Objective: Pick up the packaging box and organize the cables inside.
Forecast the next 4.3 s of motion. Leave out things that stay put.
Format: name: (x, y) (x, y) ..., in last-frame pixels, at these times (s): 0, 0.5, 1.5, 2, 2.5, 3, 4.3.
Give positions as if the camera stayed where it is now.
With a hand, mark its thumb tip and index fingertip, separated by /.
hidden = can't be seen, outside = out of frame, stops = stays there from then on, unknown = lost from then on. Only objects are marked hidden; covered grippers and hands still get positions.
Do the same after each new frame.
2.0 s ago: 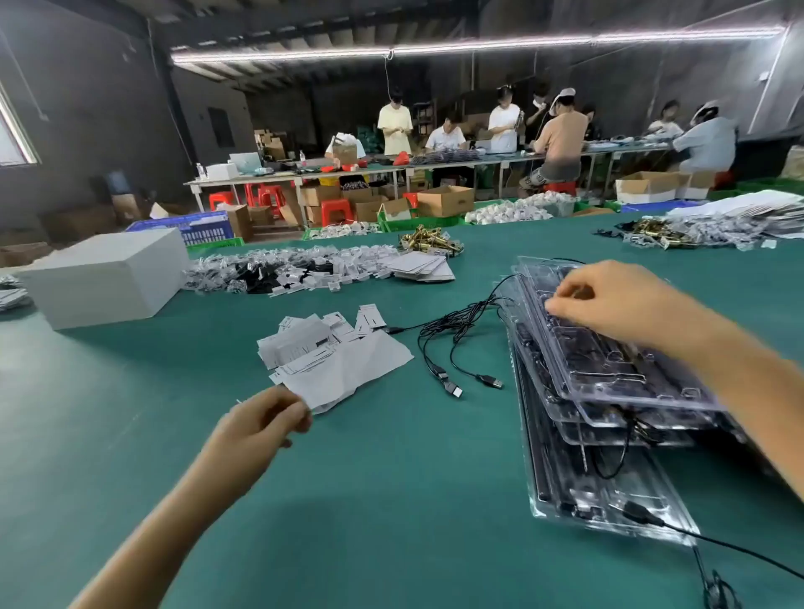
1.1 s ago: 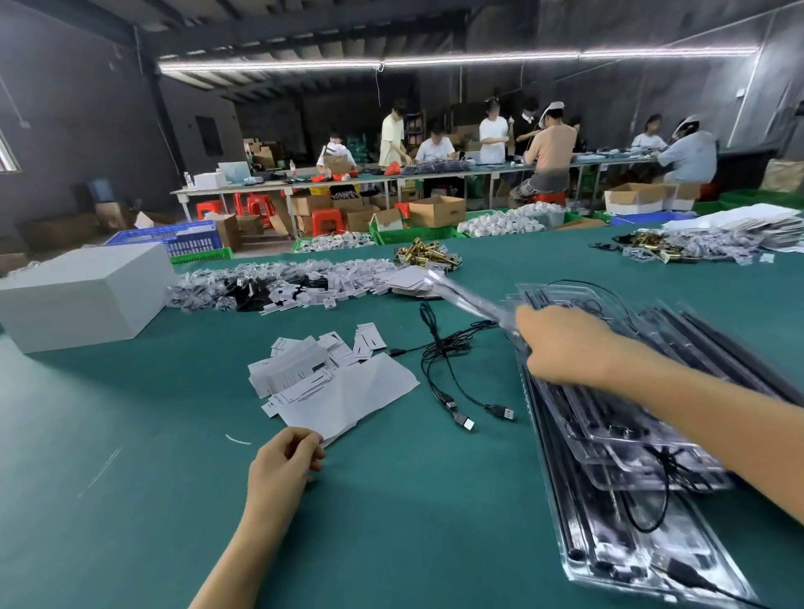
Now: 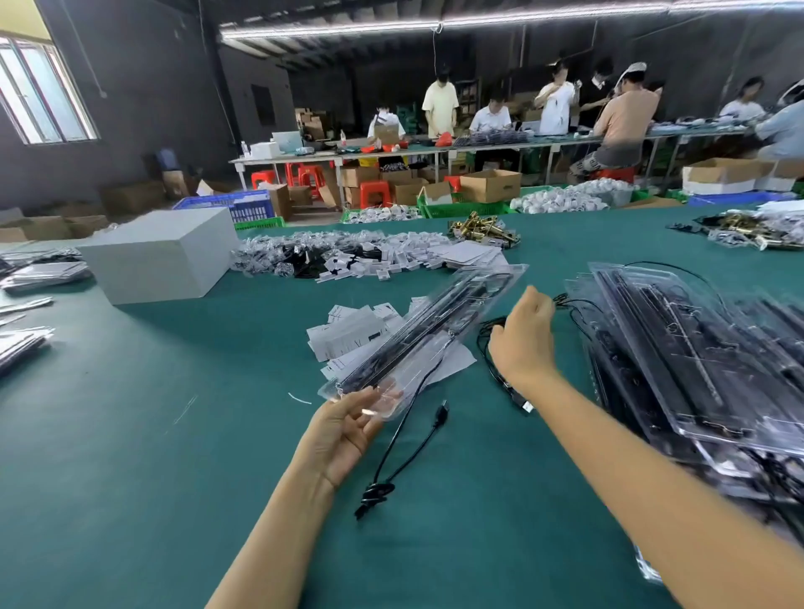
clear plastic clamshell package with black lamp: (425, 337) (367, 336) (381, 360) stops
black USB cable: (381, 483) (414, 448) (515, 386) (479, 405) (420, 408) (418, 407) (449, 424)
left hand: (381, 399)/(382, 393) (365, 394)/(363, 376) (486, 457)/(484, 456) (432, 408)/(445, 438) (420, 376)/(435, 397) (425, 405)/(426, 397) (446, 423)/(461, 434)
right hand: (510, 331)/(517, 305) (409, 482)/(406, 478) (531, 356)/(489, 365) (472, 408)/(468, 416) (433, 465)/(468, 484) (440, 457)/(443, 453) (477, 408)/(483, 408)

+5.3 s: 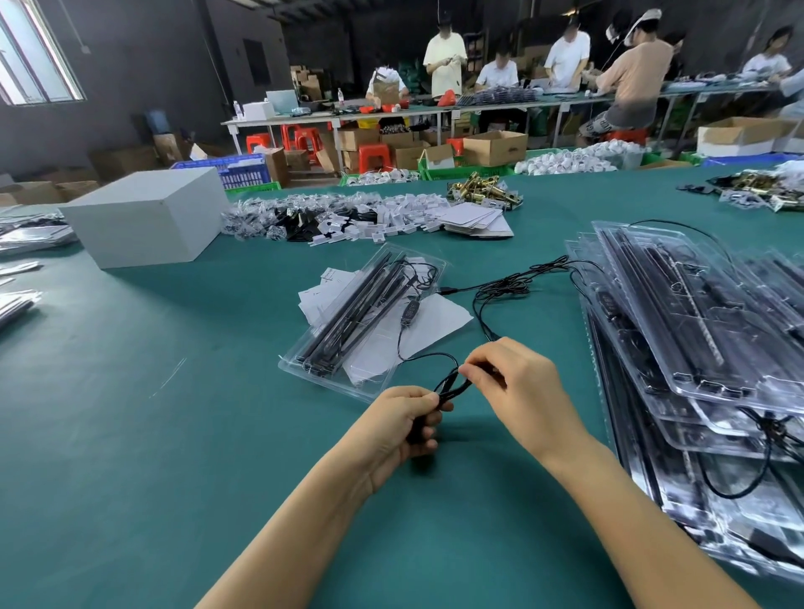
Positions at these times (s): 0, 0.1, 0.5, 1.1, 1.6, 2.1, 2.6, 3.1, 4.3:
black USB cable: (442, 394) (435, 384) (428, 380) (438, 385) (445, 396) (485, 380) (472, 365) (436, 342) (455, 348)
left hand: (437, 397)/(454, 408) (429, 387)/(444, 400) (418, 373)/(426, 388) (434, 383)/(439, 389) (445, 391)/(452, 394) (410, 364)/(414, 341) (431, 347)/(433, 356) (425, 348)/(427, 364) (418, 404)/(385, 376)
right hand: (461, 370)/(469, 370) (463, 370)/(463, 365) (461, 370)/(470, 378) (457, 378)/(458, 385) (436, 382)/(441, 388) (479, 366)/(470, 380) (474, 359)/(458, 370) (443, 339)/(436, 364) (456, 337)/(443, 345)

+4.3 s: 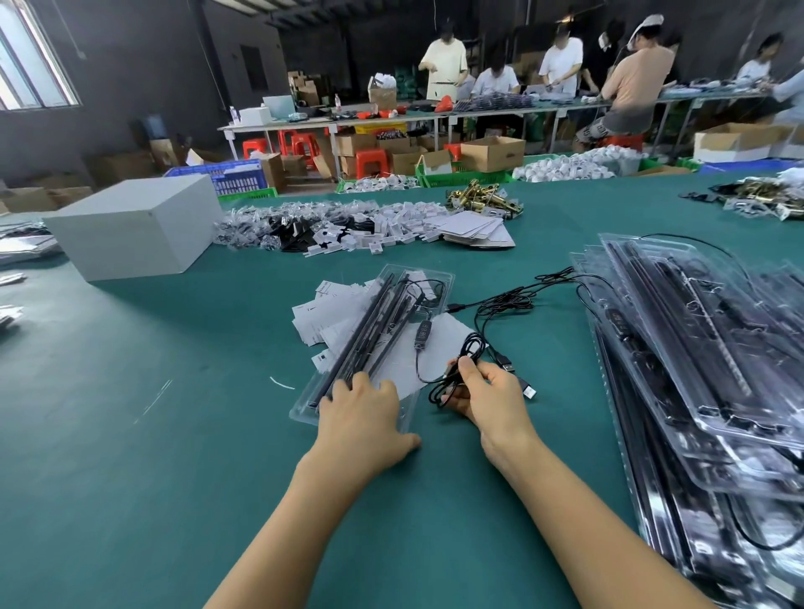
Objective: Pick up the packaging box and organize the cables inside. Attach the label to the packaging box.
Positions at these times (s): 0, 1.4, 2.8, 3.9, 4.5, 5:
clear plastic clamshell package with black lamp: (376, 344) (392, 349) stops
black USB cable: (457, 370) (399, 402) (415, 384) stops
small white printed card: hidden hidden hidden (314, 291) (463, 407) (472, 405)
left hand: (419, 433)/(383, 402) (391, 375)/(374, 401) (307, 343)/(318, 339) (280, 313)/(284, 314) (423, 477)/(438, 457) (418, 461)/(440, 431)
right hand: (459, 359)/(445, 367) (421, 381)/(408, 380) (425, 409)/(404, 377) (425, 407)/(405, 377) (437, 392)/(418, 380) (416, 387)/(417, 387)

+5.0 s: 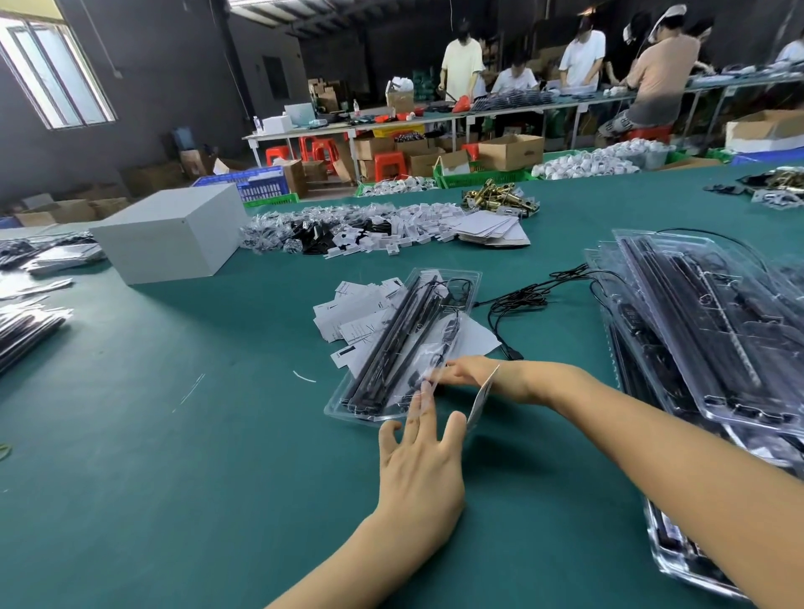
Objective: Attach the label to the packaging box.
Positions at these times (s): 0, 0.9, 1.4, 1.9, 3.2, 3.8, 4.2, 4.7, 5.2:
black USB cable: (427, 374) (429, 388) (427, 388) (454, 350) stops
small white printed card: (482, 397) (468, 425) (484, 396) (422, 390) (435, 406) (422, 393) (418, 391) (417, 400) (420, 399)
left hand: (431, 449)/(452, 421) (444, 422)/(442, 407) (467, 432)/(442, 414) (469, 439)/(445, 419) (468, 457)/(447, 412) (470, 464)/(437, 443) (470, 466)/(436, 436) (413, 447)/(414, 432) (393, 455)/(407, 446)
right hand: (429, 379)/(431, 380) (460, 391)/(427, 376) (485, 379)/(487, 382) (438, 384)/(451, 389) (446, 392)/(454, 399) (431, 379)/(446, 384) (425, 384)/(458, 379) (433, 390)/(454, 377) (450, 362)/(448, 374)

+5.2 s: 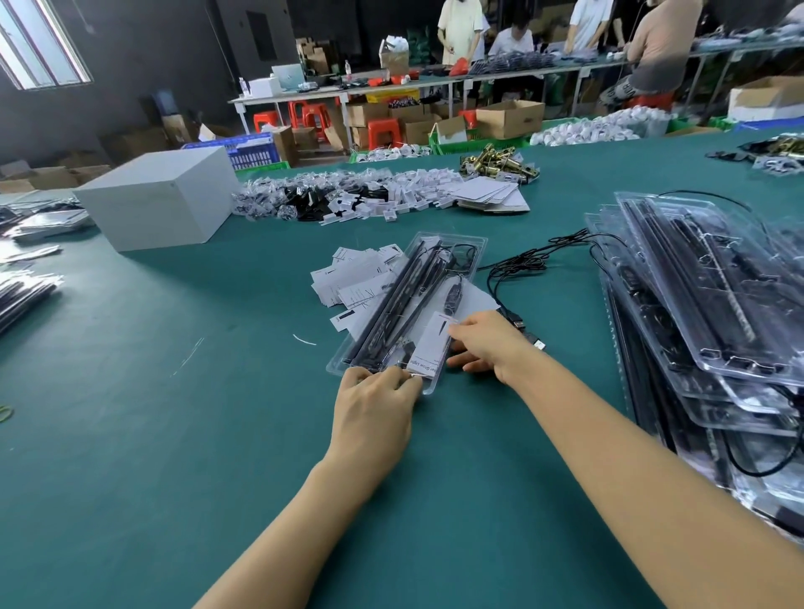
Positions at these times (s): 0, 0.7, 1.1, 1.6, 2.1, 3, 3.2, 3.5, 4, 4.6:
clear plastic clamshell package with black lamp: (410, 309) (402, 307) (399, 308) (418, 305) (416, 258) (402, 233) (401, 264) (408, 295) (405, 299) (408, 332)
left hand: (395, 412)/(409, 403) (388, 414)/(403, 404) (387, 414)/(408, 404) (417, 370)/(435, 358) (432, 345)/(424, 321) (444, 349)/(427, 325) (431, 337)/(418, 320) (380, 312)/(373, 311) (276, 280)/(319, 302) (363, 353)/(364, 349)
right hand: (450, 324)/(449, 335) (444, 342)/(450, 340) (448, 333)/(439, 330) (460, 360)/(466, 356) (475, 337)/(485, 326) (475, 341)/(484, 334) (484, 337)/(492, 329) (504, 321)/(509, 320) (537, 306)/(533, 302) (499, 362)/(501, 312)

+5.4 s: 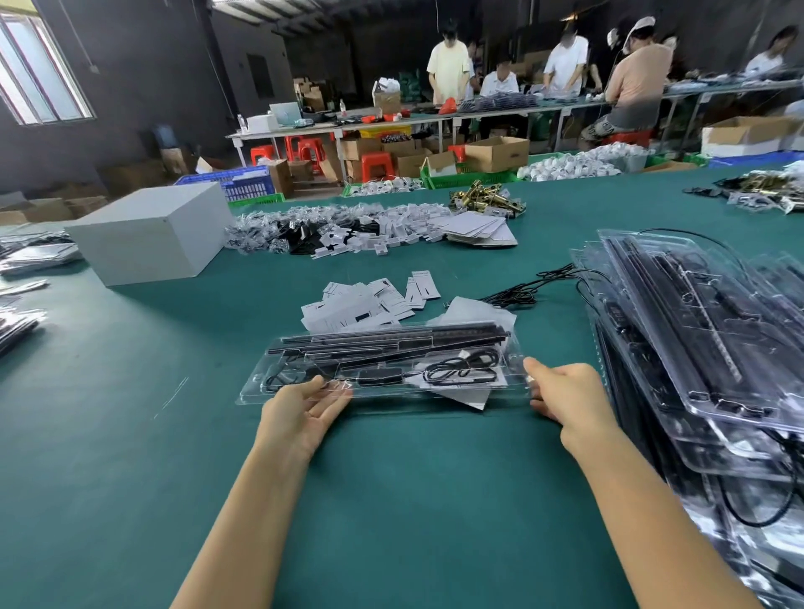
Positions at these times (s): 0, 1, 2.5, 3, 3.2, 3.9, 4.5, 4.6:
clear plastic clamshell package with black lamp: (387, 364) (398, 371) (398, 379) (398, 387) stops
white sheet of barcode labels: (471, 339) (471, 339) (499, 309) (428, 259) (396, 306) (489, 420) (420, 404) (408, 410)
left hand: (328, 387)/(330, 383) (333, 383)/(335, 384) (431, 312)/(435, 314) (353, 302)/(363, 292) (337, 352)/(342, 334) (402, 347)/(400, 345) (422, 372)/(411, 348) (411, 363)/(404, 354)
right hand: (525, 360)/(533, 396) (526, 376)/(529, 374) (515, 387)/(517, 388) (553, 371)/(557, 369) (550, 371)/(549, 363) (475, 358)/(488, 350) (503, 297)/(494, 317) (484, 306)/(468, 334)

